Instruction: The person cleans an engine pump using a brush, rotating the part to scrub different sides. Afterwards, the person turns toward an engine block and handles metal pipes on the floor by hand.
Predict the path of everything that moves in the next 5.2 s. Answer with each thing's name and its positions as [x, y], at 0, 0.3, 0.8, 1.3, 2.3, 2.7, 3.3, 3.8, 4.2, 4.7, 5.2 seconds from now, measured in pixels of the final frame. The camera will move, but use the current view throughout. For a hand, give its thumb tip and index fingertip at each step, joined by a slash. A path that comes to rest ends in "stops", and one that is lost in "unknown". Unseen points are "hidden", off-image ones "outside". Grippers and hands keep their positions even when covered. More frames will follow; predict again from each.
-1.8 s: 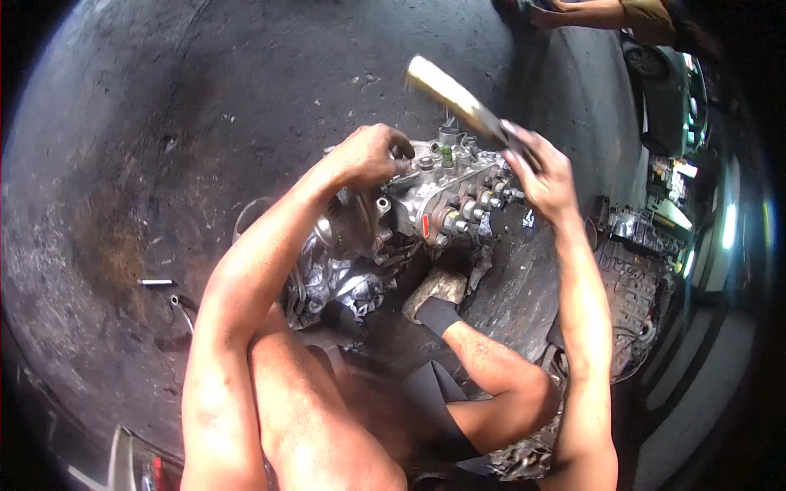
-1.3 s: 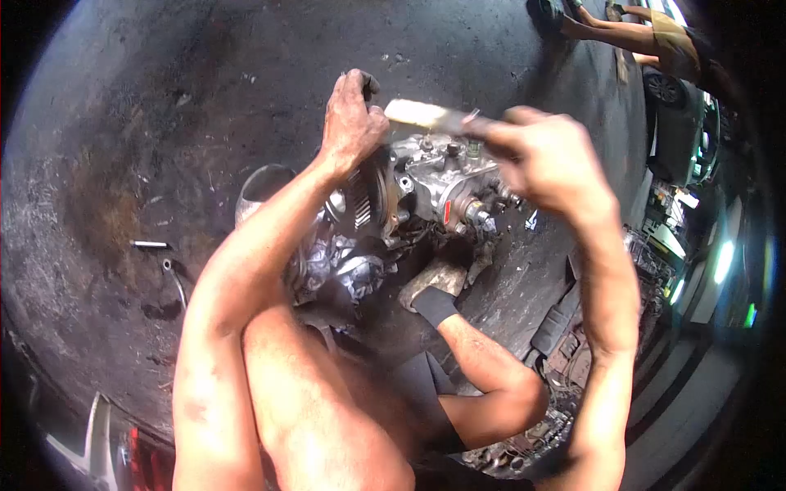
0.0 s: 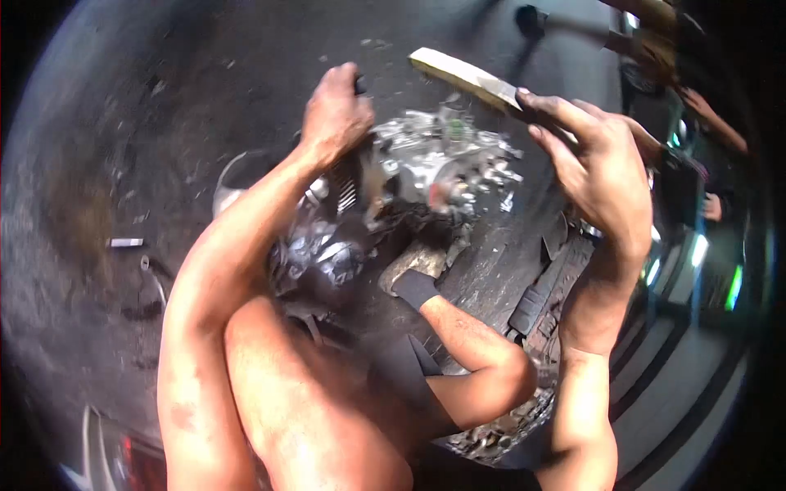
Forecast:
wire brush: [485, 87] [472, 118] [514, 94] stops
engine injection pump: [424, 169] [421, 173] [454, 176] [438, 170] [442, 171] [443, 166] [435, 166] stops
left hand: [357, 97]/[353, 80] [387, 92]/[394, 67] [457, 126]/[425, 97] [426, 123]/[407, 106] [433, 134]/[417, 115] [452, 141]/[441, 125] [452, 130]/[426, 104] [434, 149]/[439, 123] [439, 144]/[438, 122] [453, 142]/[425, 108] [425, 131]/[441, 111]
right hand: [542, 130]/[533, 99] [488, 142]/[488, 114] [512, 132]/[523, 126] [504, 128]/[511, 128] [509, 130]/[514, 130] stops

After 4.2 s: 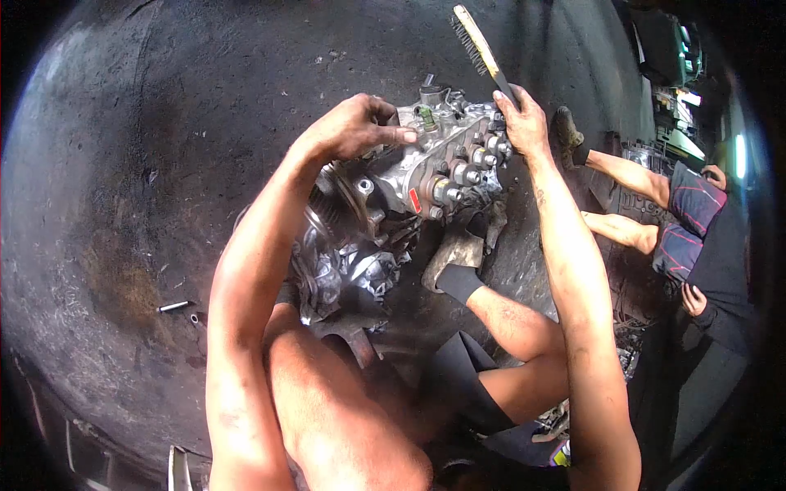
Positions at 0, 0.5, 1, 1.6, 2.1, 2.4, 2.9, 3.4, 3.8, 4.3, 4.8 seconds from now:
left hand: [406, 143]/[405, 117] [418, 137]/[387, 107] [385, 135]/[400, 105] [425, 81]/[419, 81] [460, 105]/[440, 88] [460, 107]/[442, 92] [449, 103]/[440, 91] [463, 102]/[472, 82] [466, 104]/[440, 85] [448, 103]/[434, 107] [441, 102]/[421, 104]

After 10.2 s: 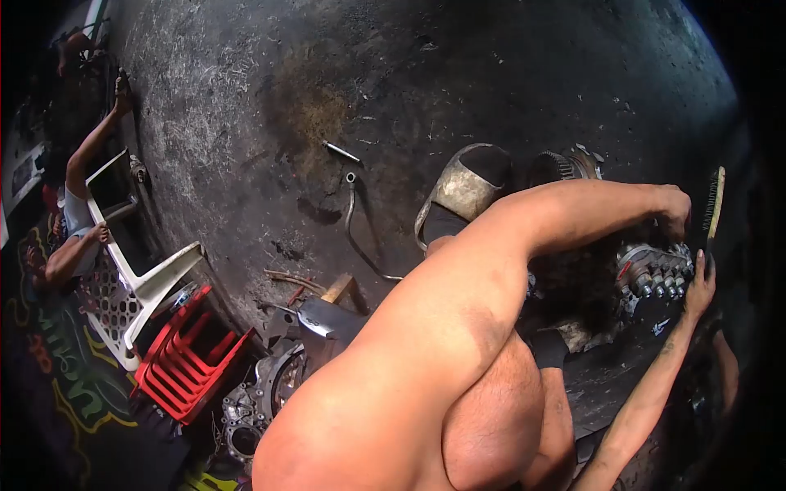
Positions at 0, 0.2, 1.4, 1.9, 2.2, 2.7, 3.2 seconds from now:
wire brush: [714, 218] [714, 215] [719, 203] [721, 208] [725, 212] [725, 214] [730, 220]
engine injection pump: [639, 264] [643, 261] [636, 208] [648, 213] [652, 218] [659, 213] [661, 216]
bent metal pipe with eyelet ends: [349, 231] [349, 231] [352, 241] [266, 282] [293, 265] [245, 270] [242, 235]
bundle of rusty metal pipes: [298, 281] [298, 281] [298, 281] [298, 281] [303, 282] [247, 282] [242, 242]
left hand: [678, 254]/[675, 237] [676, 238]/[672, 222] [358, 218]/[360, 221] [273, 275]/[276, 282] [300, 270]/[298, 280] [253, 282]/[254, 288] [302, 309]/[299, 300]
right hand: [700, 268]/[703, 247] [701, 268]/[703, 247] [712, 256]/[711, 231] [713, 252]/[715, 237] [717, 253]/[718, 238] [716, 243]/[718, 244] [715, 242]/[723, 252]

